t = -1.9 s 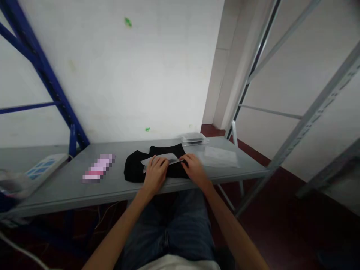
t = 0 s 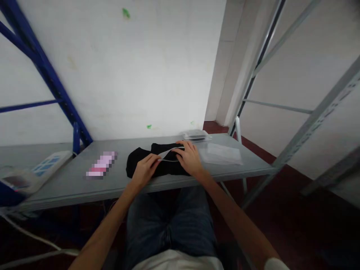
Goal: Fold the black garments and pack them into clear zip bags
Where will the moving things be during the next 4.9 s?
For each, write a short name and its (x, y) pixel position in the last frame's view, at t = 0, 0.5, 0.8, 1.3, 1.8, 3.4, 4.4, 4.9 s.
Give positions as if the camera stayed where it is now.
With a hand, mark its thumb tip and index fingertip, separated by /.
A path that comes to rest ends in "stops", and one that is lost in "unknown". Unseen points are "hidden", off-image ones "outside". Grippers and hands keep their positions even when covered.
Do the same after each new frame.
clear zip bag: (169, 153) (142, 135) (165, 143) (172, 149) (181, 149) (227, 151) stops
black garment: (172, 156) (170, 145) (172, 153) (174, 164) (174, 164) (160, 155) (168, 159) (166, 159)
left hand: (160, 161)/(162, 160) (130, 140)/(125, 141) (156, 155)/(157, 155) (163, 161)/(166, 160) (171, 163)/(172, 164) (136, 149)/(136, 150) (163, 159)/(162, 157) (162, 159)/(162, 158)
right hand: (177, 155)/(171, 152) (183, 144)/(180, 139) (182, 156)/(178, 151) (177, 159)/(175, 159) (186, 159)/(183, 150) (178, 152)/(179, 150) (185, 154)/(190, 150) (185, 154)/(189, 151)

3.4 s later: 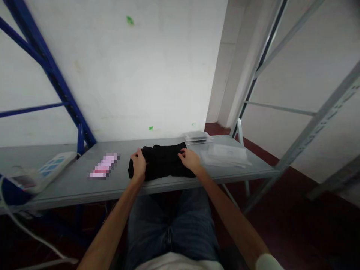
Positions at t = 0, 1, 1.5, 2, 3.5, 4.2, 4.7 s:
black garment: (162, 157) (169, 161) (168, 161) (162, 163) (162, 161) (165, 158) (165, 157)
left hand: (138, 150)/(138, 151) (165, 160)/(163, 159) (164, 161)/(163, 160) (139, 156)/(127, 149) (136, 161)/(138, 159) (154, 161)/(153, 156) (157, 142)/(158, 144)
right hand: (179, 154)/(181, 152) (187, 156)/(191, 151) (186, 156)/(190, 153) (186, 156)/(190, 156) (193, 159)/(189, 153) (189, 156)/(187, 156) (186, 139)/(186, 141)

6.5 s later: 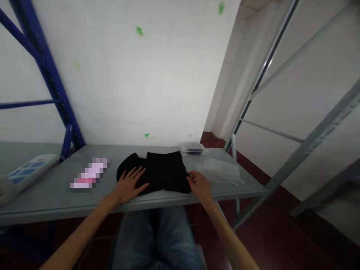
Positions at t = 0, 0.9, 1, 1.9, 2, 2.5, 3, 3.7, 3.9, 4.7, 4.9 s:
black garment: (157, 173) (158, 173) (159, 174) (159, 183) stops
clear zip bag: (192, 146) (192, 146) (192, 146) (191, 148) (189, 146) (168, 158) (168, 170) (167, 170) (162, 170) (171, 167) (172, 167)
left hand: (147, 185)/(145, 171) (160, 168)/(158, 158) (158, 167)/(156, 158) (175, 179)/(174, 167) (175, 182)/(174, 169) (161, 169)/(161, 155) (158, 178)/(162, 169) (165, 180)/(166, 171) (174, 184)/(177, 180) (157, 175)/(160, 172) (154, 174)/(156, 172)
right hand: (188, 178)/(187, 176) (168, 162)/(171, 156) (168, 162)/(172, 156) (195, 153)/(194, 145) (195, 152)/(193, 146) (178, 163)/(173, 155) (182, 176)/(177, 171) (179, 176)/(176, 177) (177, 178)/(174, 179) (186, 170)/(185, 173) (190, 169)/(189, 172)

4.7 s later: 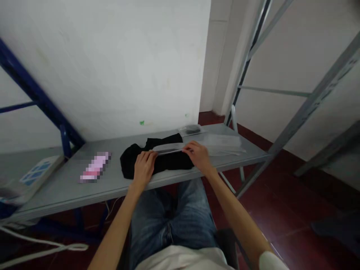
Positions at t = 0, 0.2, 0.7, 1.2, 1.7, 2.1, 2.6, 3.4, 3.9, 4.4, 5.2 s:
clear zip bag: (169, 148) (170, 148) (165, 151) (161, 153) (149, 146) (128, 139) (151, 148) (166, 149) (168, 144) (225, 135) (228, 143)
black garment: hidden hidden hidden (169, 156) (167, 138) (165, 146) (162, 156) (167, 160) (167, 160) (167, 160) (166, 151)
left hand: (156, 157)/(158, 154) (153, 157)/(154, 155) (153, 159)/(156, 155) (158, 164)/(160, 162) (137, 152)/(136, 153) (112, 145)/(108, 148) (145, 155)/(146, 155) (156, 160)/(157, 159) (155, 160)/(156, 162) (153, 162)/(153, 158) (167, 158)/(166, 155)
right hand: (184, 149)/(184, 151) (187, 147)/(187, 150) (179, 153)/(176, 153) (175, 161)/(170, 152) (180, 140)/(177, 131) (175, 143)/(172, 137) (176, 153)/(171, 149) (178, 154)/(175, 143) (183, 151)/(183, 140) (215, 141)/(217, 133) (212, 144)/(212, 138)

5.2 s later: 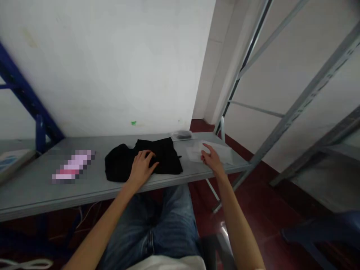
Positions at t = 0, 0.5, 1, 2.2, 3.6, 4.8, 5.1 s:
black garment: (157, 154) (147, 156) (145, 156) (143, 159) (142, 160) (145, 160) (146, 159)
left hand: (157, 162)/(156, 158) (126, 149)/(117, 149) unknown
right hand: (202, 151)/(202, 145) (168, 151)/(168, 148) (161, 154)/(164, 155) (171, 152)/(173, 150) (175, 163)/(171, 160) (174, 160)/(171, 154) (176, 159)/(171, 154)

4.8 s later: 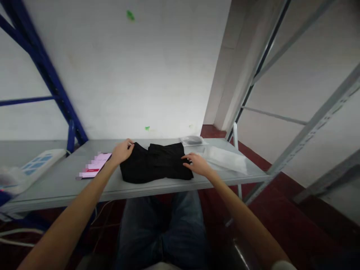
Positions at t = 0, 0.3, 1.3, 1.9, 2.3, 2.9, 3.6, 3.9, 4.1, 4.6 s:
clear zip bag with black garment inside: (193, 140) (193, 140) (193, 140) (193, 140) (193, 140) (193, 140) (194, 139) (194, 140) (194, 140) (165, 143)
left hand: (133, 145)/(133, 144) (134, 146)/(134, 145) (153, 137)/(152, 136) (158, 155)/(157, 150) (156, 157)/(154, 150) (156, 159)/(155, 148) (159, 156)/(156, 146) (166, 171)/(166, 160) (165, 170)/(165, 159) (152, 161)/(150, 149)
right hand: (185, 164)/(181, 159) (187, 163)/(182, 159) (181, 138)/(181, 136) (168, 151)/(169, 144) (172, 152)/(175, 146) (168, 150)/(172, 145) (187, 144)/(183, 142) (187, 146)/(184, 145) (187, 143)/(184, 144) (173, 141)/(169, 140)

